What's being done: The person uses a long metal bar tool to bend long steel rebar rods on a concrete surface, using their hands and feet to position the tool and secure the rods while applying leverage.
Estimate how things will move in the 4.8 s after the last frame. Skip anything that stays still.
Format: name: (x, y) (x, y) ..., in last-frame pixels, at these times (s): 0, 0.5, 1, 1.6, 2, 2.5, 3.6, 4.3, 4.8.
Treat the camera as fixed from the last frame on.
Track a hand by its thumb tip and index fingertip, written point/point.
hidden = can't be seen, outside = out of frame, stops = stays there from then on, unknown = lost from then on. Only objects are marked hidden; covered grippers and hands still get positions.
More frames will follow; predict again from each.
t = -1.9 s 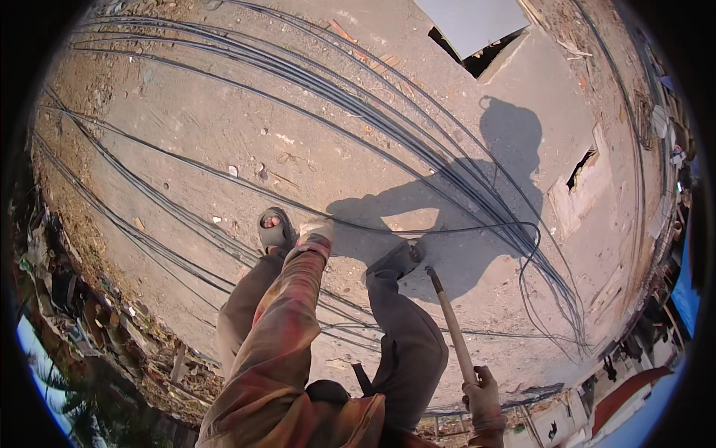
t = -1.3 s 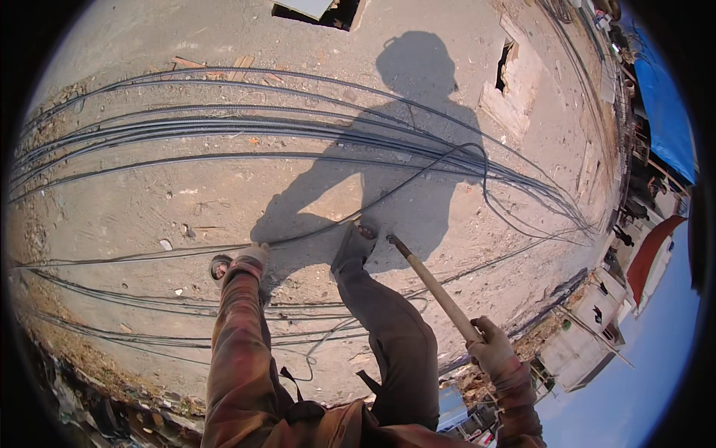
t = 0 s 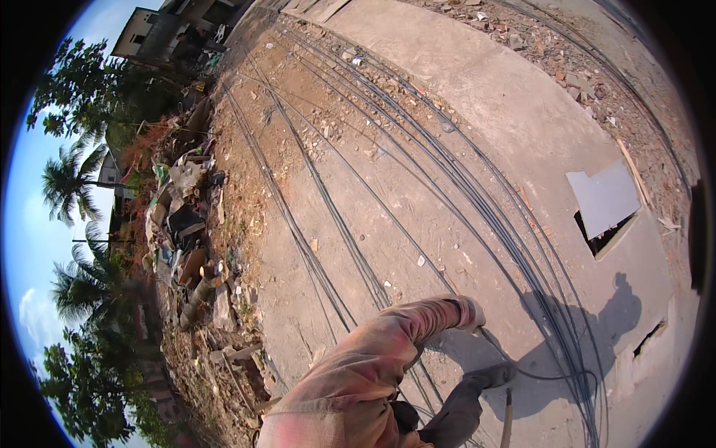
long metal rebar bending tool: (507, 426) (501, 419) (503, 414) (558, 385) (580, 386) (565, 383) (568, 378) (529, 333) (519, 363)
long bent steel rebar rod: (475, 323) (526, 248) (522, 245) (505, 271) (501, 279) (488, 275) (490, 270) (484, 264) (475, 289)
left hand: (475, 336)/(474, 326) (528, 251)/(522, 244) (525, 246)/(520, 238) (507, 270)/(499, 262) (503, 280)/(495, 272) (489, 276)/(484, 269) (489, 272)/(484, 267) (485, 265)/(481, 260) (477, 290)/(467, 282)
right hand: outside (488, 426)/(486, 424) (476, 430)/(476, 426) (543, 440)/(527, 418) outside/(560, 422) outside/(547, 418) (565, 436)/(553, 410) (519, 346)/(502, 343) (502, 407)/(499, 385)

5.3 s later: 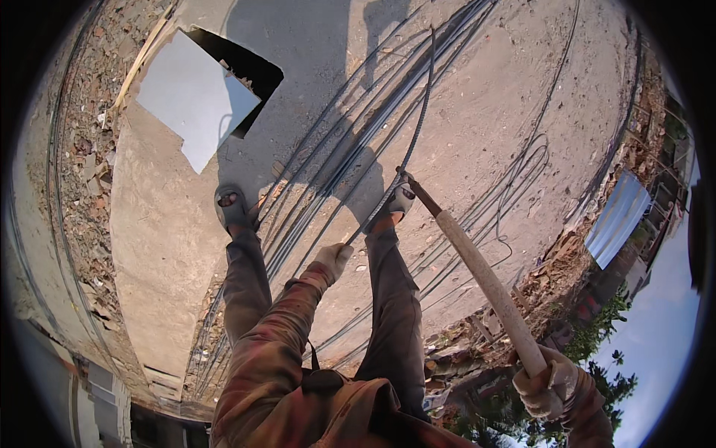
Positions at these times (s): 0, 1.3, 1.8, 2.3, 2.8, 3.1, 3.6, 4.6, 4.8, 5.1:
long metal rebar bending tool: (479, 267) (387, 259) (451, 265) (438, 265) (424, 258) (406, 264) (367, 262) (366, 268) (369, 277) (379, 293)
long bent steel rebar rod: (346, 245) (323, 220) (345, 240) (316, 232) (311, 231) (295, 224) (300, 215) (329, 125) stops
left hand: (350, 248)/(348, 251) (321, 225)/(318, 227) (348, 244)/(343, 250) (324, 237)/(320, 241) (314, 236)/(311, 241) (303, 229)/(303, 236) (302, 218)/(301, 221) (286, 207)/(290, 198) (237, 214)/(241, 203) (171, 272)/(171, 262)
right hand: (546, 377)/(517, 353) (393, 366)/(391, 342) (499, 367)/(483, 342) (493, 382)/(468, 350) (476, 397)/(461, 379) (448, 396)/(431, 364) (380, 375)/(379, 354) (382, 350)/(378, 336) (384, 341)/(380, 330) (383, 329)/(379, 327)

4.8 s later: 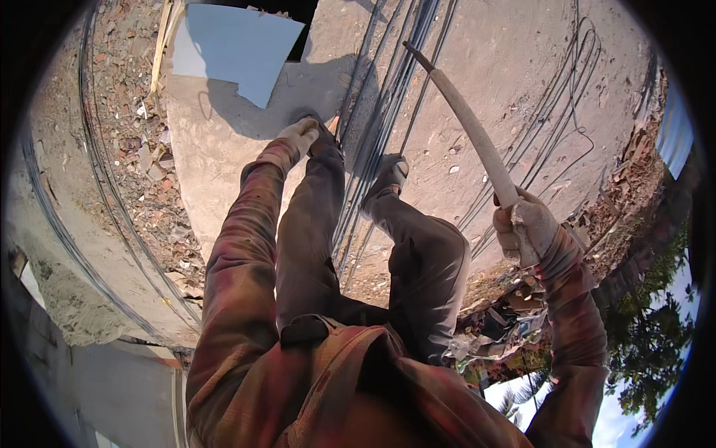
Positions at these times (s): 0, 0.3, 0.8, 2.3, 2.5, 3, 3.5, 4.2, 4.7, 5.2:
long metal rebar bending tool: (477, 137) (474, 137) (445, 128) (377, 105) (377, 98) (378, 99) (409, 108) (506, 65) (511, 43) (503, 53)
left hand: (316, 130)/(317, 121) (257, 208)/(256, 200) (312, 195)/(313, 182) (390, 146)/(385, 121) (382, 147)/(373, 120) (386, 136)/(380, 114) (352, 78)/(334, 63) outside unknown
right hand: (509, 205)/(500, 198) (505, 193)/(499, 194) (465, 186)/(462, 190) (376, 169)/(378, 154) (371, 166)/(373, 149) (368, 167)/(374, 149) (408, 153)/(410, 150) (506, 136)/(491, 129) (515, 154)/(486, 152) (503, 131)/(503, 120)

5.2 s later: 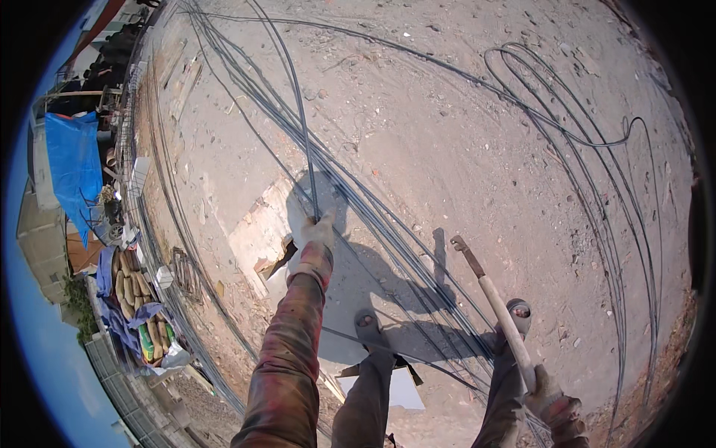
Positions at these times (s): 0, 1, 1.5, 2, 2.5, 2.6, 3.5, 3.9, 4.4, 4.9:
long metal rebar bending tool: (503, 317) (521, 220) stops
long bent steel rebar rod: (317, 215) (379, 173) (402, 276) (466, 272) (463, 323) (469, 260) (467, 282) (475, 299) (488, 300) (429, 311)
left hand: (332, 209)/(323, 217) (350, 205)/(344, 204) (310, 376)/(308, 367) (389, 303)/(383, 295) (407, 340)/(398, 330) (418, 333)/(409, 318) (435, 313)/(442, 314) (433, 318)/(438, 319) (435, 304)/(442, 306) (426, 294)/(436, 298)
right hand: (527, 396)/(534, 374) (439, 377)/(439, 378) (338, 234)/(339, 250) (401, 242)/(392, 248) (398, 307)/(403, 307) (388, 313)/(388, 314) (418, 293)/(427, 288) (420, 306)/(426, 298) (410, 300)/(415, 302) (393, 311)/(402, 302)

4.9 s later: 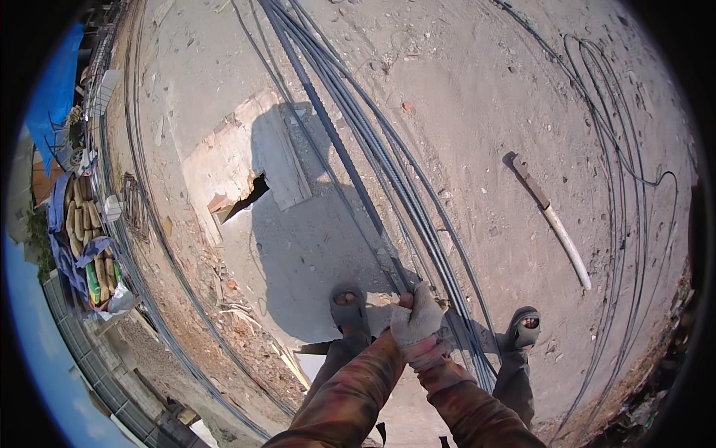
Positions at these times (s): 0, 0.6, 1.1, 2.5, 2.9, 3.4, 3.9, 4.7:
long metal rebar bending tool: (554, 220) (554, 220) (554, 220) (554, 220) (554, 220) (554, 220) (549, 219) (510, 395)
long bent steel rebar rod: (406, 286) (443, 244) (438, 333) (425, 336) (424, 339) (449, 349) (462, 338) (437, 333)
left hand: (428, 277)/(436, 282) (441, 135)/(436, 161) (492, 138)/(488, 162) (321, 192)/(315, 235) (304, 217)/(297, 253) (406, 234)/(395, 275) (470, 151)/(460, 191) (473, 125)/(466, 154)
right hand: (398, 301)/(412, 291) (425, 291)/(436, 285) (410, 383)/(411, 381) (452, 329)/(460, 331) (451, 327)/(475, 318) (461, 332)/(475, 316) (568, 262)/(576, 251) outside/(495, 430)

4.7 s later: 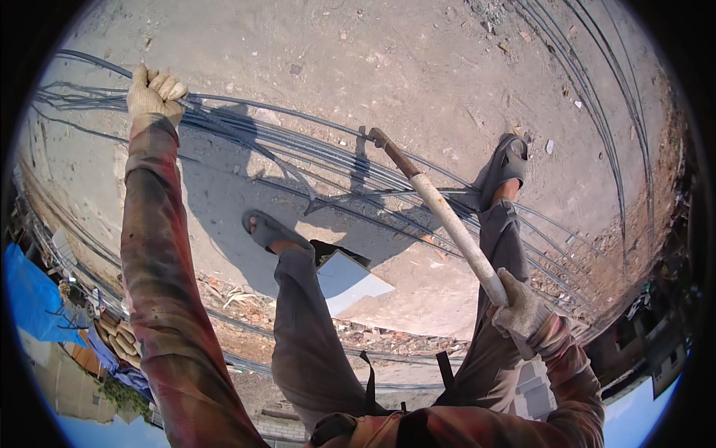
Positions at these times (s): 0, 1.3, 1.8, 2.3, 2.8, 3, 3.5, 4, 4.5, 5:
long metal rebar bending tool: (450, 222) (445, 284) (427, 297) (419, 298) (397, 317) (389, 324) (419, 305) (419, 303) (426, 303) (429, 297)
long bent steel rebar rod: (311, 199) (299, 249) (300, 258) (303, 255) (302, 261) (301, 264) (298, 269) (302, 269) (300, 273) (304, 258)
left hand: (141, 63)/(149, 80) (121, 264)/(144, 281) (145, 278)/(154, 274) (154, 268)/(157, 264) (160, 275)/(162, 270) (163, 279)/(165, 275) (169, 281)/(170, 278) (171, 283)/(170, 280) (171, 279)/(170, 275) (169, 265)/(169, 260)
right hand: (498, 313)/(494, 279) (478, 348)/(481, 322) (463, 364)/(472, 342) (448, 363)/(455, 339) (405, 351)/(421, 337) (406, 342)/(419, 330) (462, 350)/(473, 326) (450, 359)/(461, 334) (471, 352)/(480, 333) (469, 351)/(480, 330)

